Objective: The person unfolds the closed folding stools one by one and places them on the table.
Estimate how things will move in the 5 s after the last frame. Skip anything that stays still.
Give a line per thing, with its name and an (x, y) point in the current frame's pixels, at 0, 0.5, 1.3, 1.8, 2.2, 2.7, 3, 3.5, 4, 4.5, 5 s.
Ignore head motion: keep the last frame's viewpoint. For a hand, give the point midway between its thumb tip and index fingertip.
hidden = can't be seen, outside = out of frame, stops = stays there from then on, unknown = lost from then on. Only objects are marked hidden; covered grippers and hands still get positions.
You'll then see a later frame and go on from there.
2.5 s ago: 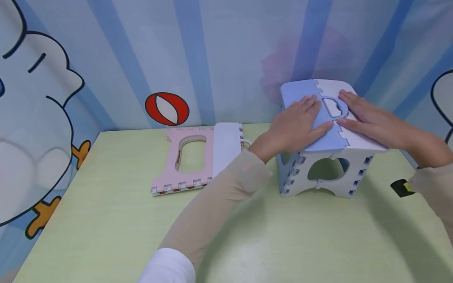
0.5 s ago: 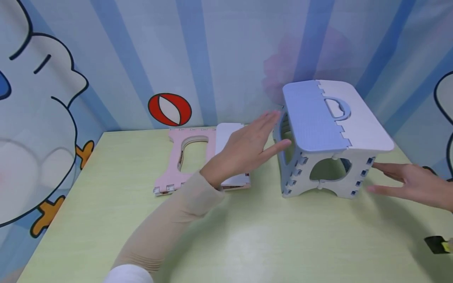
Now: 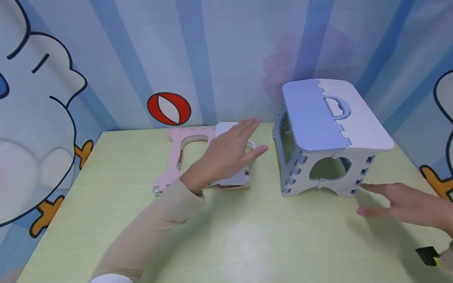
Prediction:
left hand: (260, 134) (243, 142) (209, 154) (194, 163) (190, 168) (187, 176) (188, 179) stops
right hand: (348, 192) (329, 215) (268, 196) (255, 164) (255, 152) (251, 149) (250, 149) (249, 148) (248, 148) (245, 145) (249, 144)

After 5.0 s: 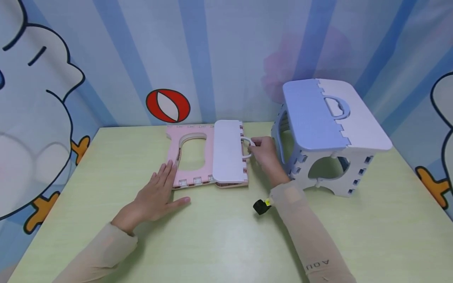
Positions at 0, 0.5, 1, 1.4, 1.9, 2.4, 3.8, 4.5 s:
pink and white folding stool: (207, 154) (206, 152) (205, 148) (204, 146) (204, 143) (200, 140) (193, 133) (185, 132)
right hand: (248, 143) (247, 138) (241, 131) (240, 125) (236, 118) (229, 110) (207, 94) (194, 90)

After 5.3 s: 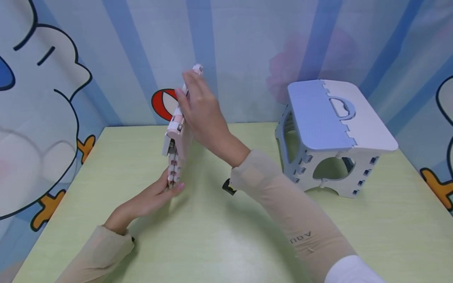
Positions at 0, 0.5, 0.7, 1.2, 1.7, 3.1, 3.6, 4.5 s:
pink and white folding stool: (181, 130) (175, 130) (174, 130) (169, 130) (167, 130) (163, 131) stops
right hand: (182, 87) (173, 87) (170, 87) (163, 87) unknown

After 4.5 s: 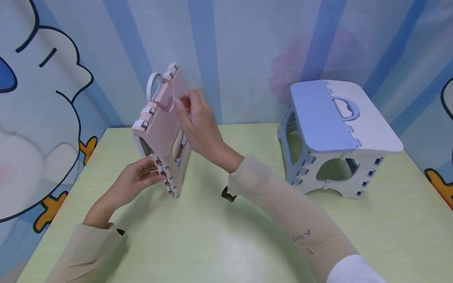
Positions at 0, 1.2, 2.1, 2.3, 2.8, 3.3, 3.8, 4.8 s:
right hand: (180, 106) (171, 163) (171, 167) (171, 167) (170, 168) (173, 168) (175, 168) (185, 169)

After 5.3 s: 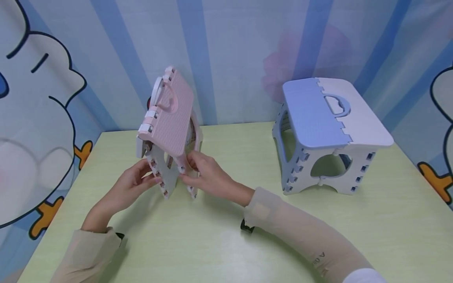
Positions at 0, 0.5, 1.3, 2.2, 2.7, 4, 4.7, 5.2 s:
pink and white folding stool: (170, 132) (172, 133) (176, 133) (179, 133) (181, 134) (183, 135) stops
right hand: (185, 169) (188, 169) (195, 168) (201, 167) (204, 166) (209, 166) (212, 166) (214, 166)

